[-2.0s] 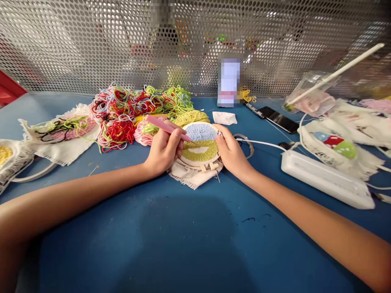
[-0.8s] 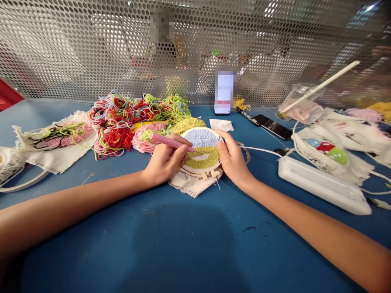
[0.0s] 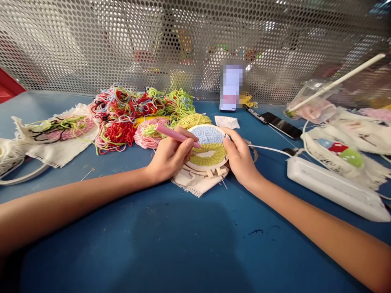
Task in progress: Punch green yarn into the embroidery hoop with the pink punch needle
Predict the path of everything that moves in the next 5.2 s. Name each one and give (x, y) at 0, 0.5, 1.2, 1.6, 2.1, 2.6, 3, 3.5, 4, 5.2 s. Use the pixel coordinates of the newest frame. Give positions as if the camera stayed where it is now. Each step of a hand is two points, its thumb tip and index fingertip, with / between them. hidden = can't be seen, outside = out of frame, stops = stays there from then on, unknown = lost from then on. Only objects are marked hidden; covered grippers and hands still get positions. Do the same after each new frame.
pink punch needle: (177, 135) (180, 136) (182, 137) (183, 137) (183, 137) (186, 142) (193, 145) stops
left hand: (193, 140)/(197, 146) (197, 141)/(199, 148) (200, 143)/(200, 149) (199, 144)/(200, 149) (199, 143)/(199, 150) (202, 146)/(202, 151) (206, 153)/(206, 155) stops

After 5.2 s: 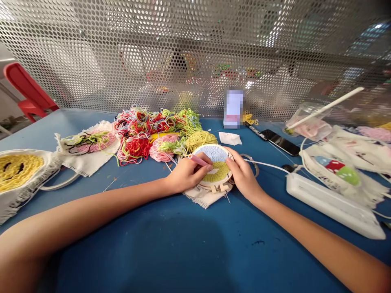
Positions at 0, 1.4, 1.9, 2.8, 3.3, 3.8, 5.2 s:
pink punch needle: (200, 161) (204, 171) (193, 156) (203, 165) (190, 155) (199, 160) (202, 165)
left hand: (211, 167)/(212, 168) (214, 175)/(214, 175) (205, 160)/(208, 165) (217, 174)/(219, 175) (205, 161)/(209, 164) (213, 168)/(215, 170) (216, 173)/(220, 173)

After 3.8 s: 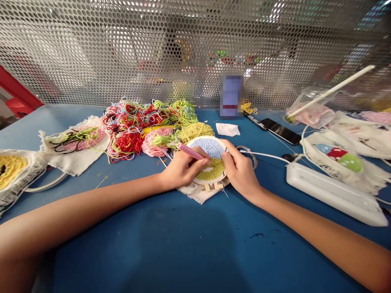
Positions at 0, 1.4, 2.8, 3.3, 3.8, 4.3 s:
pink punch needle: (193, 154) (196, 159) (202, 161) (192, 162) (204, 169) (211, 167)
left hand: (208, 161)/(211, 164) (211, 166)/(216, 166) (217, 172)/(221, 174) (215, 163)/(219, 144) (221, 169)/(210, 183) (225, 169)/(218, 178)

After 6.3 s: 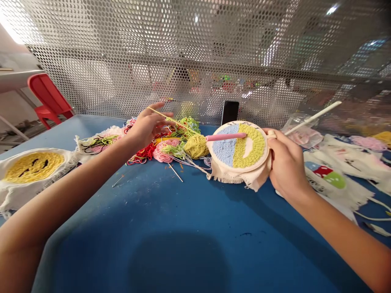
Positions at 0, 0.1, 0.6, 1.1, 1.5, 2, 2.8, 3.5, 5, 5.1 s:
pink punch needle: hidden (231, 138) (234, 141) (230, 145) (226, 148) (225, 150) (229, 155) (231, 163) (198, 155) (197, 155)
embroidery hoop with blue and green stitching: hidden (241, 149) (238, 155) (235, 157) (231, 160) (231, 161) (233, 165) (235, 171) (206, 182) (206, 182)
yellow-green yarn ball: (196, 146) (196, 145) (181, 137) (181, 140) (182, 138) (190, 143) (201, 151) (193, 116) (212, 137) (212, 137)
left hand: (168, 119)/(168, 104) (171, 114)/(170, 95) (171, 73)/(179, 52) (179, 133)/(176, 132) (182, 144)/(185, 144) (199, 94)/(204, 98) (198, 125)/(196, 123) (197, 102)/(198, 104) (201, 153)/(200, 158) (199, 151)/(199, 156)

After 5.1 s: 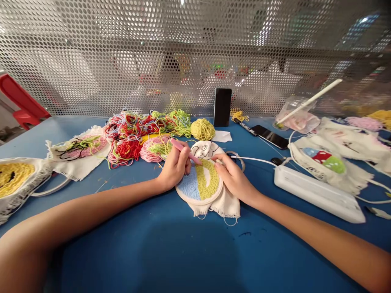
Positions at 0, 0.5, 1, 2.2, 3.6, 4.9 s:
pink punch needle: (186, 151) (185, 149) (181, 146) (178, 147) (192, 159) (187, 155)
left hand: (188, 147)/(188, 153) (191, 145)/(189, 150) (190, 143)/(186, 149) (187, 147)/(184, 151) (205, 164)/(204, 166) (202, 162)/(201, 167)

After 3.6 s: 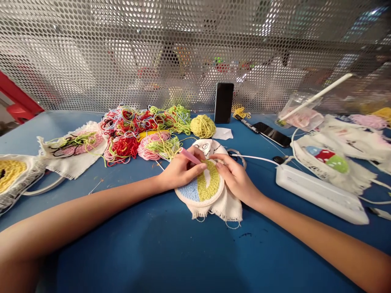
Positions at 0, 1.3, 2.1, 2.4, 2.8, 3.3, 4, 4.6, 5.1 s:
pink punch needle: (192, 158) (186, 154) (180, 147) (181, 147) (195, 161) (182, 148) (189, 159) (189, 151) (185, 148)
left hand: (205, 164)/(204, 165) (202, 161)/(201, 166) (191, 148)/(189, 154) (195, 151)/(192, 156) (209, 169)/(210, 173) (195, 150)/(193, 156) (203, 167)/(204, 171) (200, 152)/(203, 164) (196, 149)/(198, 159)

